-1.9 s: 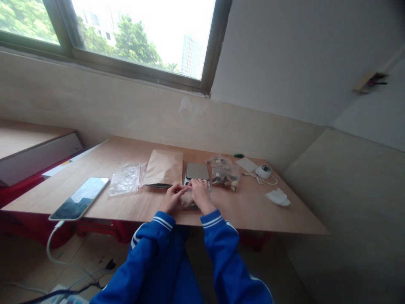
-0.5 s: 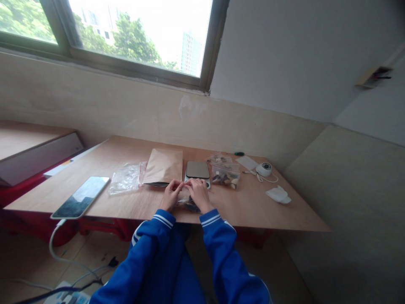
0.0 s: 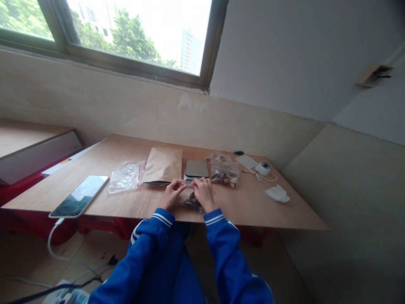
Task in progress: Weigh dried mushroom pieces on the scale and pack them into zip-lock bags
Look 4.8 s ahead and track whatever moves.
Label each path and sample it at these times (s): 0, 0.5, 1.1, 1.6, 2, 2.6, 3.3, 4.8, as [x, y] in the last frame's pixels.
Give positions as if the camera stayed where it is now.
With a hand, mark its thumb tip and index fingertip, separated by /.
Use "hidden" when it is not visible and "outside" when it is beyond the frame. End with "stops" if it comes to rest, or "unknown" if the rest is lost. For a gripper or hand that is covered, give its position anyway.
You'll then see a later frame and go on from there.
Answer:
clear zip-lock bag of dried mushrooms: [190, 198] [191, 197] [193, 198] [194, 199] [201, 200] [225, 180] [223, 172] [223, 172]
brown kraft paper pouch: [163, 165] [163, 165] [163, 165] [163, 165] [163, 165] [163, 165] [163, 165] [172, 169]
left hand: [187, 185]/[187, 184] [186, 185]/[186, 185] [186, 185]/[185, 185] [184, 183]/[185, 185] [184, 184]/[187, 187] [182, 181]/[184, 186] [152, 181]/[158, 171] [170, 179]/[172, 176]
right hand: [192, 184]/[191, 188] [191, 185]/[191, 189] [198, 187]/[194, 189] [206, 190]/[201, 190] [216, 191]/[212, 192] [218, 188]/[224, 182] [197, 206]/[191, 197] [162, 180]/[161, 176]

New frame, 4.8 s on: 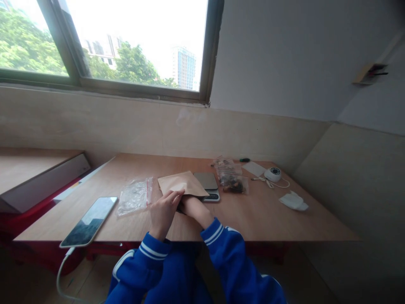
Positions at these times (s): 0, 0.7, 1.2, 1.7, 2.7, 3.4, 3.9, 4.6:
brown kraft paper pouch: [182, 185] [182, 181] [183, 175] [178, 173] [174, 174] stops
handful of dried mushroom pieces: hidden [182, 196] [197, 187] [210, 179] [203, 180] stops
left hand: [180, 196]/[182, 192] [179, 188]/[180, 186] [183, 178]/[183, 177] [173, 182]/[175, 178] [167, 186]/[168, 183] stops
right hand: [172, 198]/[171, 193] [182, 205]/[177, 203] [198, 196]/[191, 195] [209, 183]/[208, 182] [207, 183]/[203, 176] [214, 184]/[210, 183] [205, 188]/[202, 183] [204, 207]/[200, 206]

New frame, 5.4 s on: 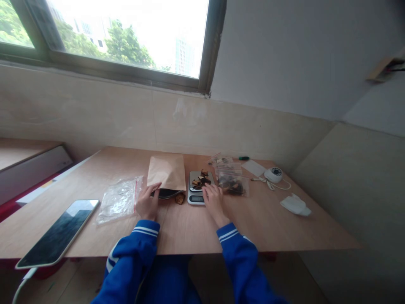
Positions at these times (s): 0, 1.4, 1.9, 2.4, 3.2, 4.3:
left hand: [158, 188]/[160, 183] [156, 188]/[159, 183] [158, 191]/[161, 187] [155, 190]/[157, 186] [159, 187]/[161, 184] [140, 196]/[136, 191]
right hand: [203, 190]/[200, 189] [184, 198]/[169, 196] [163, 192]/[161, 188] [166, 194]/[160, 194] [199, 205]/[196, 201] [227, 189]/[221, 184]

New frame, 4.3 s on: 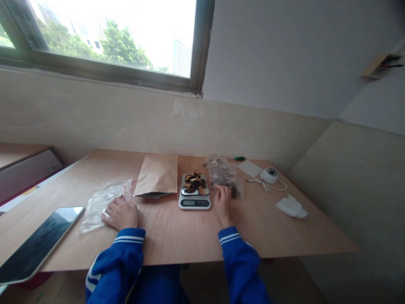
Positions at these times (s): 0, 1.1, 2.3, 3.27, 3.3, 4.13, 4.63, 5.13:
clear zip-lock bag with red seal: [108, 204] [149, 180] [178, 192] stops
handful of dried mushroom pieces: [194, 182] [194, 182] [195, 182] [189, 181] [189, 181] [192, 178] [193, 181] [186, 174]
left hand: [128, 201]/[124, 196] [157, 203]/[157, 193] [171, 197]/[169, 196] [172, 196]/[170, 195] [172, 196]/[170, 195] [169, 196]/[166, 195] [169, 196]/[166, 195] unknown
right hand: [220, 192]/[214, 187] [161, 198]/[158, 193] [197, 193]/[197, 178] [181, 182]/[180, 181] [181, 182]/[180, 181] [184, 190]/[186, 178] [192, 180]/[189, 177] [191, 170]/[188, 169]

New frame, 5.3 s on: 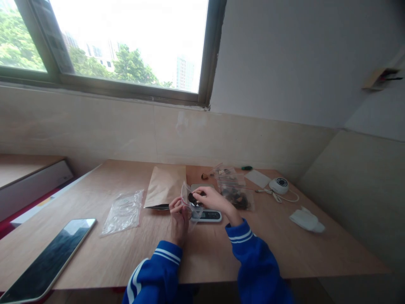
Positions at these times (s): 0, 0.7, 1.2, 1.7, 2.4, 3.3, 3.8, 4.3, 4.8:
clear zip-lock bag with red seal: [191, 205] [187, 209] [188, 208] [189, 206] [192, 207] [199, 222] [198, 220] [206, 221] [206, 220]
handful of dried mushroom pieces: [193, 198] [189, 211] [189, 211] [190, 211] [191, 214] [200, 225] [199, 223] [208, 224] [208, 222]
left hand: [184, 208]/[182, 206] [182, 207]/[179, 207] [181, 207]/[179, 207] [184, 206]/[182, 207] [184, 210]/[184, 207] [183, 207]/[183, 206] [182, 206]/[184, 208] [194, 214]/[195, 212] [190, 210]/[189, 203]
right hand: [193, 194]/[190, 197] [211, 201]/[207, 200] [204, 181]/[200, 176] [201, 176]/[201, 172] [196, 210]/[200, 199] [213, 213]/[208, 213] [215, 215]/[213, 213] [226, 219]/[221, 208] [228, 219]/[224, 212]

